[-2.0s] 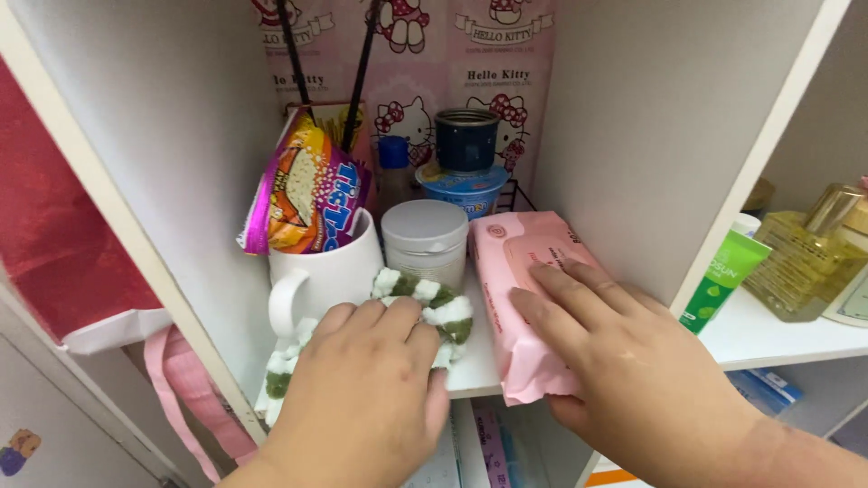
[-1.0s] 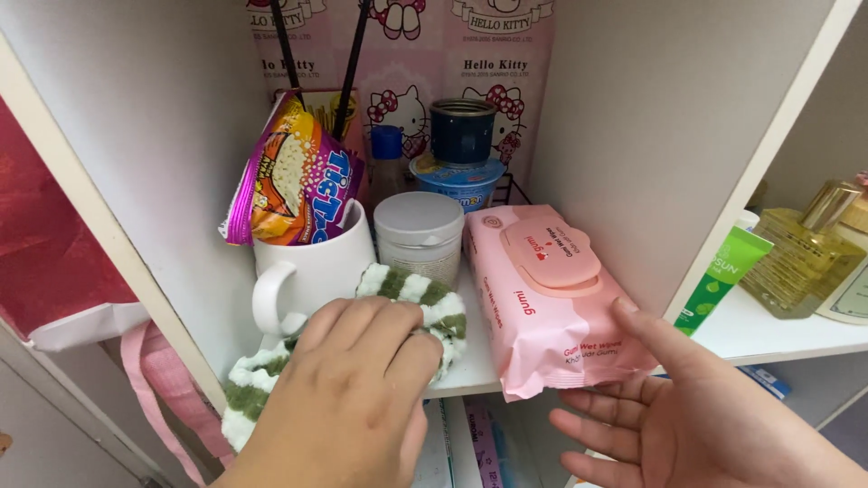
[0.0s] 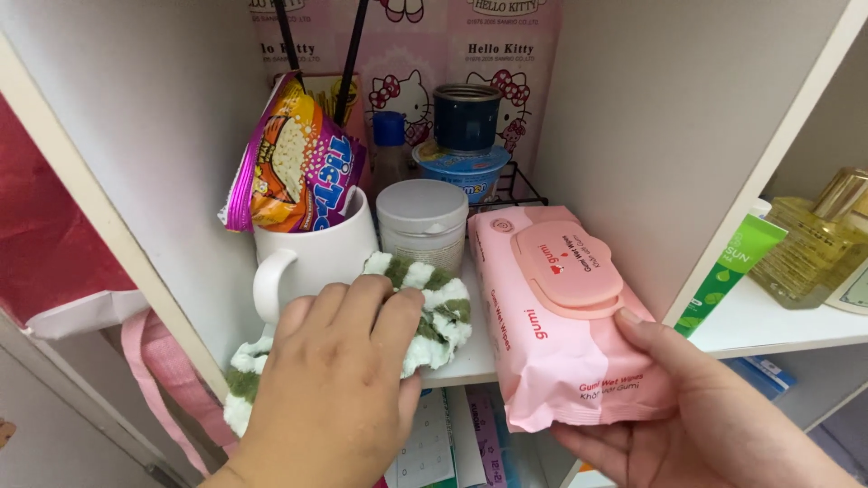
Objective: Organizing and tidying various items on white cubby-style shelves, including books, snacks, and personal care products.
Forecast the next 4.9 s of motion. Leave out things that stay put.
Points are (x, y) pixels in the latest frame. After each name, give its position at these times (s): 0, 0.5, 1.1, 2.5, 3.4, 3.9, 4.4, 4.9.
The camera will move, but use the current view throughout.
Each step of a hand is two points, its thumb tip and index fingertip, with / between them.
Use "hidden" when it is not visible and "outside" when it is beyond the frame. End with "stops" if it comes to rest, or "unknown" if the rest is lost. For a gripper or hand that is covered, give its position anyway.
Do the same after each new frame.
pink wet wipes pack: (567, 309) (561, 322) outside hidden outside outside stops
green and white striped cloth: (366, 325) (384, 324) outside hidden hidden hidden hidden hidden
left hand: (415, 388)/(417, 298) (402, 372)/(429, 312) outside unknown
right hand: (587, 283)/(535, 285) (602, 327)/(567, 329) outside unknown

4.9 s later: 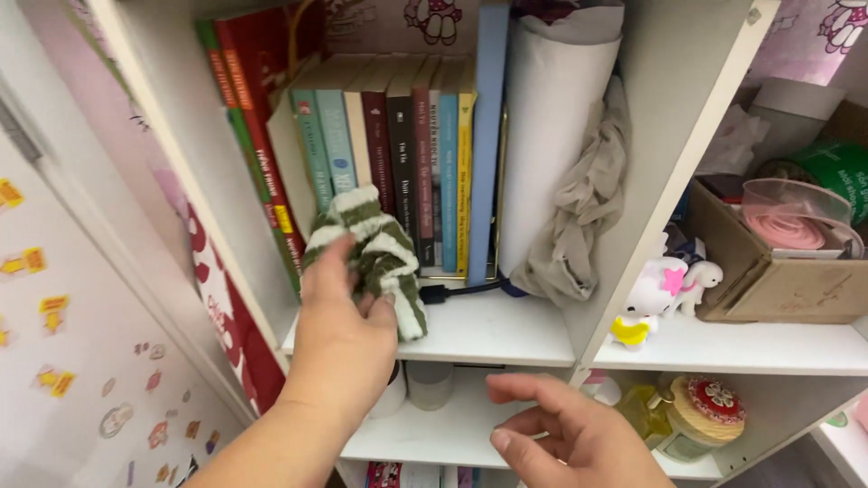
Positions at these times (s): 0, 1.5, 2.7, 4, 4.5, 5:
green and white striped cloth: (369, 260) (379, 316) hidden hidden hidden hidden
white ceramic mug: (391, 390) (391, 390) (391, 390) (397, 361) (387, 378) (470, 434)
purple and orange snack bag: (382, 364) (382, 364) (382, 364) (391, 328) (376, 338) (471, 380)
plastic jar with grey lid: (429, 384) (429, 384) (429, 384) (448, 352) (440, 341) (440, 341)
left hand: (382, 295)/(348, 238) outside (397, 404)/(385, 376) (412, 386)/(403, 381) (380, 398)/(374, 400) unknown
right hand: (506, 435)/(502, 386) outside (460, 397)/(472, 367) (443, 371)/(473, 342) (445, 398)/(477, 359) (473, 459)/(493, 385)

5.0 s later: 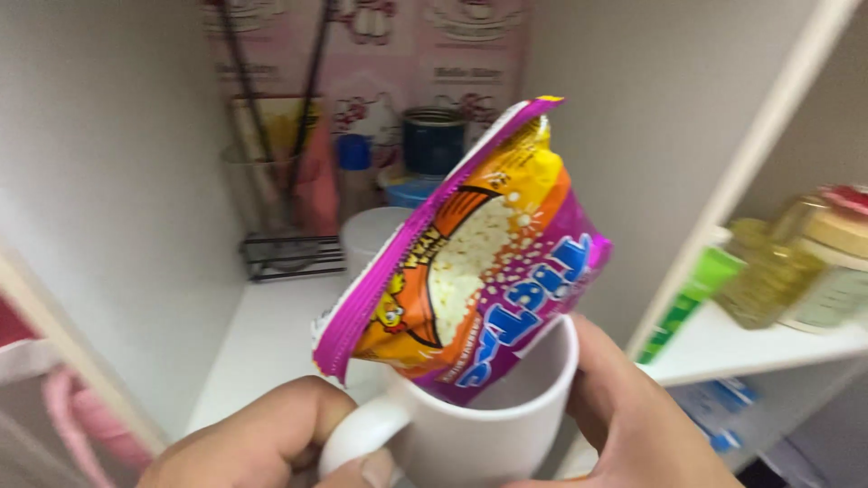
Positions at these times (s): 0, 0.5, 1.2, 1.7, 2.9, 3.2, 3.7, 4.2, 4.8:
purple and orange snack bag: (468, 258) outside outside outside outside outside outside stops
right hand: outside/(505, 301) outside outside outside outside outside outside outside (433, 353)/(462, 271)

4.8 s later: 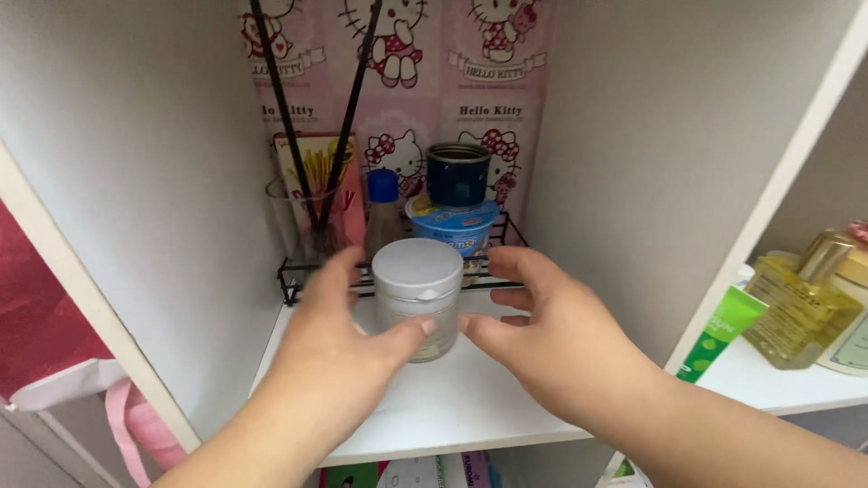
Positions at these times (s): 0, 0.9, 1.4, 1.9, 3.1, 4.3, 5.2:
plastic jar with grey lid: (416, 298) (438, 295) (691, 303) outside outside outside hidden
left hand: (421, 326)/(349, 248) (442, 338)/(394, 269) (694, 370)/(615, 254) outside outside outside (478, 283)/(466, 257)
right hand: (467, 323)/(493, 258) (462, 351)/(471, 277) (755, 408)/(750, 274) outside outside outside (543, 341)/(542, 289)

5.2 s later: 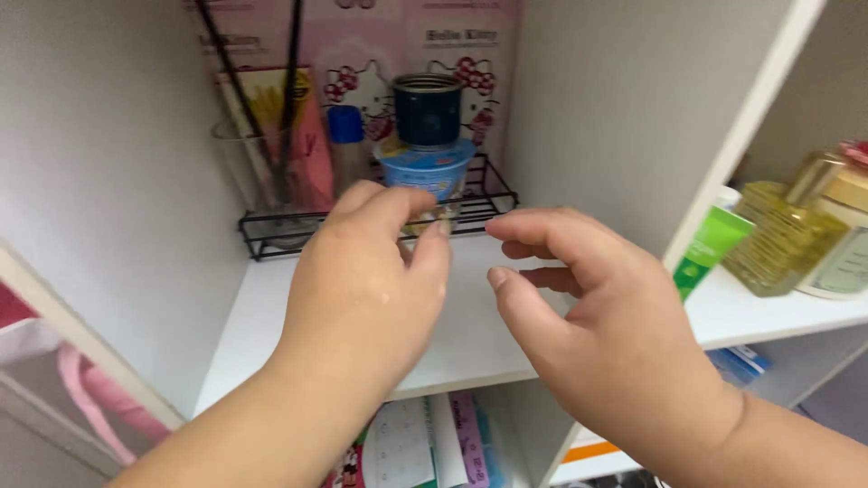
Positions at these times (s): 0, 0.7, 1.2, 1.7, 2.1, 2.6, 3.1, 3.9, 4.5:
blue Doraemon noodle cup: (425, 174) (425, 174) (423, 209) (424, 218) (434, 214) (444, 241) (440, 238) (450, 234) (471, 203)
dark blue metal cup: (427, 108) (427, 108) (434, 127) (437, 135) (447, 127) (453, 148) (450, 155) (457, 151) (480, 75)
black wire rack: (373, 214) (369, 220) (374, 243) (370, 246) (374, 244) (372, 273) (377, 297) stops
small bottle with blue cap: (347, 146) (347, 146) (342, 167) (340, 169) (344, 165) (344, 191) (329, 179) stops
pink Pocky box: (278, 138) (278, 138) (272, 141) (278, 141) (272, 136) (255, 169) (245, 176) stops
clear glass with black straws: (264, 174) (264, 174) (249, 180) (246, 181) (246, 183) (230, 224) (228, 259) stops
left hand: (437, 228)/(426, 205) (354, 221)/(356, 205) (367, 227)/(359, 228) (370, 227)/(351, 242) (397, 234)/(362, 241) (409, 270)/(369, 285) (415, 246)/(366, 221) (424, 248)/(391, 182) (442, 233)/(395, 133)
right hand: (501, 278)/(500, 230) (464, 290)/(479, 209) (471, 282)/(500, 187) (470, 282)/(499, 193) (471, 302)/(490, 228) (472, 287)/(508, 205) (427, 277)/(501, 134) (438, 261)/(490, 136) (465, 245)/(543, 45)

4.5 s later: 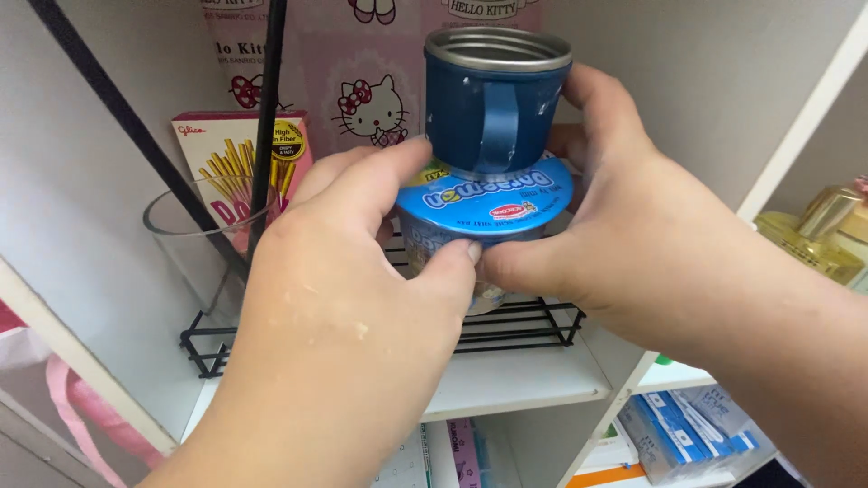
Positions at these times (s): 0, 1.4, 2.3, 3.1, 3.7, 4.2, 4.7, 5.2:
blue Doraemon noodle cup: (484, 224) hidden hidden hidden hidden outside hidden outside
dark blue metal cup: (494, 99) hidden hidden hidden hidden hidden hidden outside

